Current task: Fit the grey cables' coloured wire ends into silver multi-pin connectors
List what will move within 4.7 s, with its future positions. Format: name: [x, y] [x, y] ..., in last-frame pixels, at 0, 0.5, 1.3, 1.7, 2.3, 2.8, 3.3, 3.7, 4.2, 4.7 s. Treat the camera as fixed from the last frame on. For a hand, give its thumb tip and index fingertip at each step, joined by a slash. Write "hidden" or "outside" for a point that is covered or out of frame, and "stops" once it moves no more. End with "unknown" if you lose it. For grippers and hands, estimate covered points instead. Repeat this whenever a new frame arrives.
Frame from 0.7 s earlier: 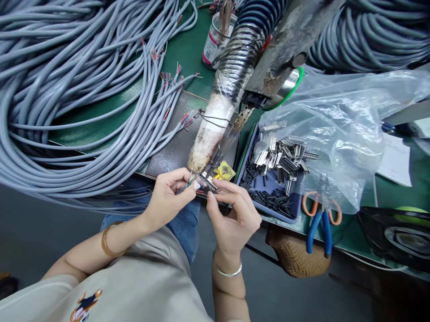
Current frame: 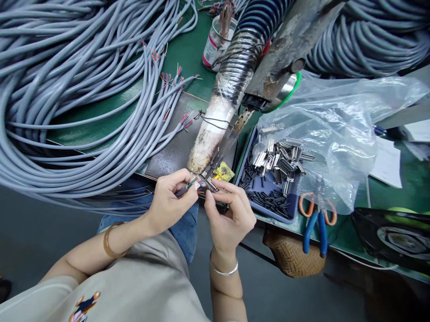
right hand: [208, 191]/[208, 197] [205, 192]/[206, 198] [205, 187]/[206, 193] [201, 192]/[203, 198] [214, 199]/[215, 201] [206, 194]/[208, 200] stops

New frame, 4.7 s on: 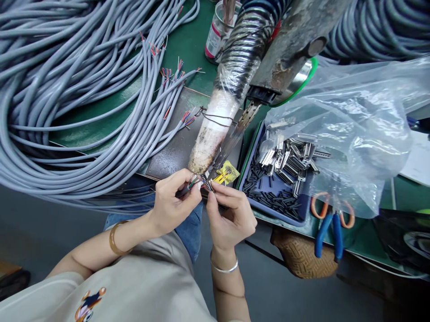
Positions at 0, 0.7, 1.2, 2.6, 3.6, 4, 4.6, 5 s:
grey cable with coloured wire ends: [188, 187] [188, 189] [191, 202] [189, 205] [188, 204] [188, 201] [187, 213] [186, 212]
silver multi-pin connector: [207, 182] [207, 183] [209, 199] [201, 208] [201, 213] [200, 198] [204, 204] [201, 213]
thin solder wire: hidden hidden [242, 176] [239, 176] [227, 184] [226, 183] [227, 194] [227, 195]
left hand: [197, 184]/[195, 192] [199, 186]/[199, 192] [204, 213]/[199, 200] [198, 205]/[196, 209] [204, 210]/[194, 211] [200, 206]/[194, 203] [194, 214]/[199, 214] [197, 212]/[196, 216]
right hand: [208, 192]/[210, 197] [206, 196]/[207, 202] [235, 208]/[234, 201] [227, 208]/[226, 204] [206, 207]/[199, 200] [201, 207]/[200, 211] [206, 213]/[201, 209] [204, 215]/[200, 210]

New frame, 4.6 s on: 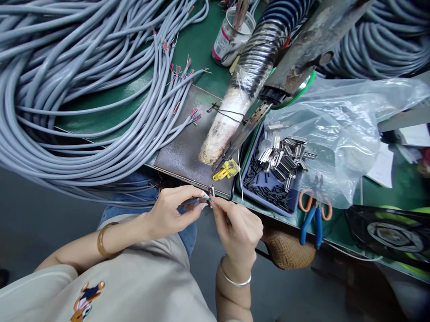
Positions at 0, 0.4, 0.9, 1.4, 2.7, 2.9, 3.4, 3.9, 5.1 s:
grey cable with coloured wire ends: [195, 202] [194, 201] [198, 202] [201, 198] [197, 180] stops
silver multi-pin connector: [212, 194] [209, 202] [212, 204] [215, 195] [215, 177] [215, 175] [218, 174] [218, 175] [215, 177]
left hand: [203, 202]/[207, 202] [206, 201]/[204, 205] [220, 210]/[205, 206] [220, 205]/[208, 201] [207, 183]/[202, 185] [210, 180]/[203, 183] [209, 178]/[206, 182] [205, 177]/[205, 182] [204, 176]/[205, 182]
right hand: [212, 203]/[208, 198] [211, 204]/[208, 200] [219, 204]/[212, 204] [217, 198]/[214, 184] [215, 189]/[218, 195] [216, 187]/[219, 195] [218, 185]/[222, 192] [217, 185]/[221, 191] [212, 185]/[214, 190]

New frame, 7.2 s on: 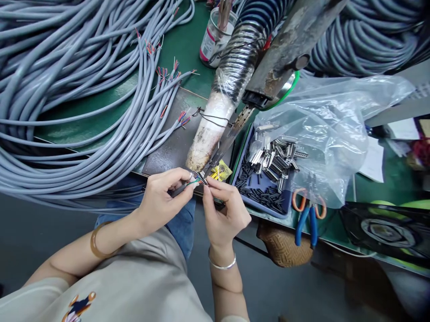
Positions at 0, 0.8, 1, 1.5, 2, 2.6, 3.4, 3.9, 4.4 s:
grey cable with coloured wire ends: [185, 185] [187, 186] [189, 197] [183, 203] [181, 206] [182, 206] [184, 188] [186, 181] [188, 181]
silver multi-pin connector: [202, 177] [203, 181] [206, 195] [197, 193] [196, 194] [201, 196] [200, 185] [205, 179] [207, 178]
left hand: [192, 183]/[194, 186] [197, 187]/[192, 188] [204, 202]/[193, 197] [195, 211]/[193, 206] [191, 211]/[191, 215] [191, 212]/[187, 210] [198, 195]/[185, 193] [198, 182]/[191, 185] [198, 182]/[192, 185]
right hand: [204, 187]/[205, 192] [204, 196]/[207, 201] [205, 201]/[208, 206] [212, 206]/[210, 199] [234, 208]/[226, 205] [197, 202]/[198, 188] [211, 202]/[213, 201] [205, 191]/[207, 197] [205, 188]/[208, 191]

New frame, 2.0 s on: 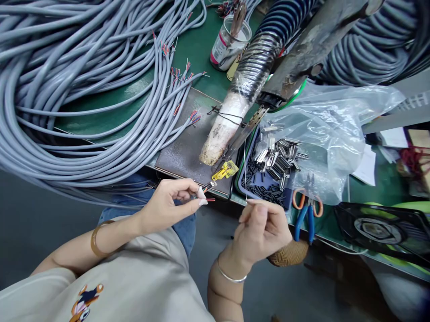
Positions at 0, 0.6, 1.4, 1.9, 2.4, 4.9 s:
grey cable with coloured wire ends: [196, 197] [196, 197] [198, 181] [200, 174] [201, 174] [205, 209]
silver multi-pin connector: [210, 186] [213, 189] [212, 178] [217, 174] [219, 172] [226, 205]
thin solder wire: [245, 172] hidden hidden hidden hidden [272, 174]
left hand: [205, 201]/[205, 205] [206, 202]/[201, 201] [211, 187]/[198, 185] [211, 175]/[205, 178] [211, 176]/[205, 178] [212, 211]/[208, 209]
right hand: [245, 200]/[236, 198] [209, 195]/[208, 183] [221, 195]/[224, 194] [216, 185]/[219, 190] [216, 182]/[220, 185] [266, 173]/[264, 178]

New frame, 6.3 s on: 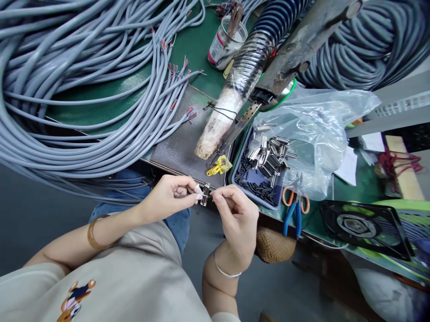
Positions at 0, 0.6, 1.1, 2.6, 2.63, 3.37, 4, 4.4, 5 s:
grey cable with coloured wire ends: [193, 192] [192, 198] [196, 192] [195, 169] [195, 169] [197, 167] [197, 166] [199, 165] [201, 164]
silver multi-pin connector: [206, 194] [210, 192] [215, 189] [211, 168] [211, 167] [214, 164] stops
small black sleeve: [211, 192] [201, 194] hidden hidden hidden hidden hidden hidden hidden
left hand: [204, 199]/[199, 199] [209, 207]/[204, 190] [208, 195]/[200, 194] [199, 168]/[200, 177] [199, 167]/[200, 176] [201, 164]/[204, 172] [201, 164]/[202, 172] [200, 165]/[202, 175] [202, 165]/[204, 175]
right hand: [214, 191]/[210, 199] [206, 196]/[202, 195] [215, 192]/[211, 185] [214, 179]/[218, 185] [215, 178]/[218, 184] [212, 175]/[215, 178] [211, 172]/[212, 174] [210, 172]/[212, 177] [211, 173]/[213, 179]

